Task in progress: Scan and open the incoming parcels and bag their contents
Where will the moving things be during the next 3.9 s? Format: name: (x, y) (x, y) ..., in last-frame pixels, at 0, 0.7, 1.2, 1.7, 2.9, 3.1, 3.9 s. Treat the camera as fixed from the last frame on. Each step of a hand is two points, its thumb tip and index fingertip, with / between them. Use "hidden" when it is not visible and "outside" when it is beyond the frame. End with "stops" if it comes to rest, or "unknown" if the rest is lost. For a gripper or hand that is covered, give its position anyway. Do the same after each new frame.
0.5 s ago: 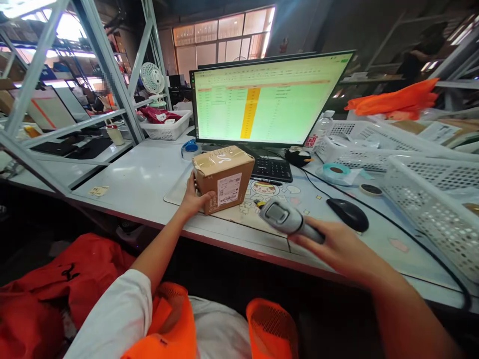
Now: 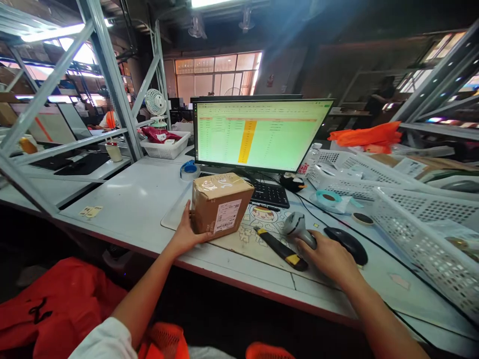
brown cardboard parcel with white label: (222, 205) (207, 210) (210, 210) (197, 202) (214, 217) (214, 218) hidden
black and yellow utility knife: (281, 248) (281, 248) (281, 248) (255, 233) (268, 221) (274, 226) (223, 184)
left hand: (210, 235)/(186, 200) (195, 232)/(172, 203) (197, 233)/(176, 203) (190, 219)/(198, 189) (197, 234)/(192, 215) (197, 235)/(193, 223) unknown
right hand: (298, 240)/(307, 237) (270, 207)/(266, 201) (260, 218)/(258, 210) (248, 215)/(240, 208) (243, 199)/(238, 199) (244, 203)/(238, 204) (192, 197)/(192, 201)

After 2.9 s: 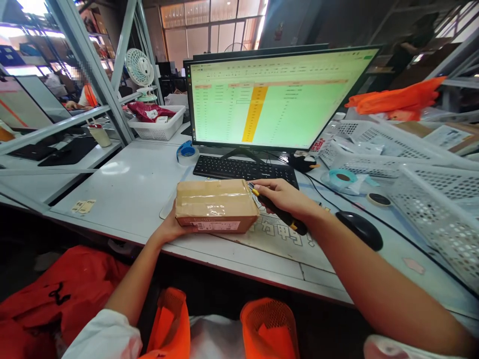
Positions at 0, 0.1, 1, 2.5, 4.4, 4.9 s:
black and yellow utility knife: (278, 210) (285, 217) (225, 170) (280, 232) stops
right hand: (250, 187)/(243, 186) (252, 193)/(244, 192) (189, 190)/(190, 193) (213, 165)/(217, 173) unknown

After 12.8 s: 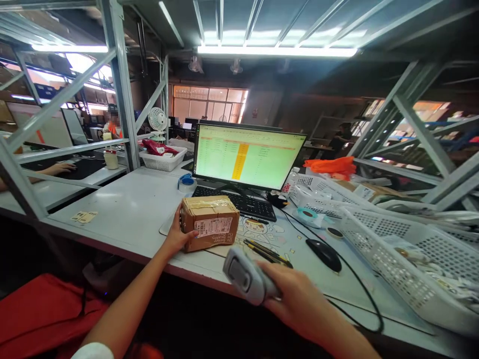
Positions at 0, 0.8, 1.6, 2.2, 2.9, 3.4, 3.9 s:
heavily taped cardboard parcel: (210, 222) (211, 227) (209, 227) (195, 212) (199, 219) (199, 220) (213, 230)
grey barcode scanner: (251, 278) (294, 242) (295, 244) stops
black and yellow utility knife: (268, 253) (268, 253) (268, 253) (265, 245) (231, 221) (229, 230) (272, 222)
left hand: (198, 231)/(180, 203) (199, 237)/(179, 208) (198, 237)/(179, 208) (190, 224)/(192, 191) (199, 231)/(209, 201) (201, 228)/(211, 204) (197, 242)/(178, 203)
right hand: (267, 290)/(250, 268) (293, 248)/(301, 247) (256, 212)/(252, 207) (263, 243)/(256, 236) (232, 227)/(229, 208) (242, 243)/(231, 222) (266, 226)/(266, 217)

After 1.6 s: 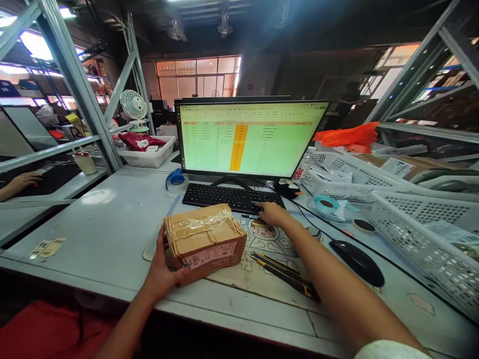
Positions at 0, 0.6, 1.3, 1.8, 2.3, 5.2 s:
heavily taped cardboard parcel: (204, 242) (181, 232) (188, 241) (188, 242) (208, 249) (212, 248)
grey barcode scanner: (320, 260) (329, 275) stops
black and yellow utility knife: (286, 276) (278, 265) (229, 249) (228, 258) (287, 236) (292, 284)
left hand: (188, 266)/(162, 225) (172, 257)/(166, 214) (185, 267)/(194, 225) (187, 264)/(197, 228) (184, 283)/(157, 222) unknown
right hand: (262, 211)/(256, 204) (276, 267)/(266, 251) (232, 259)/(225, 226) (247, 279)/(229, 245) (279, 244)/(276, 224) (277, 265)/(283, 248)

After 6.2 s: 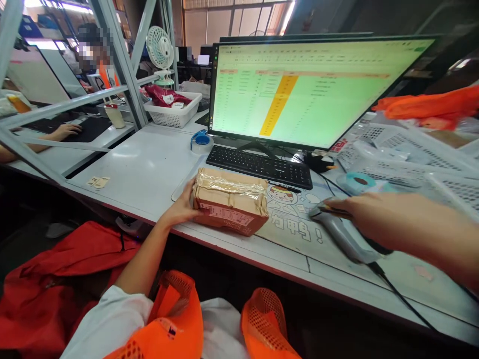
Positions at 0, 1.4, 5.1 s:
left hand: (211, 212)/(199, 174) (236, 202)/(233, 192) unknown

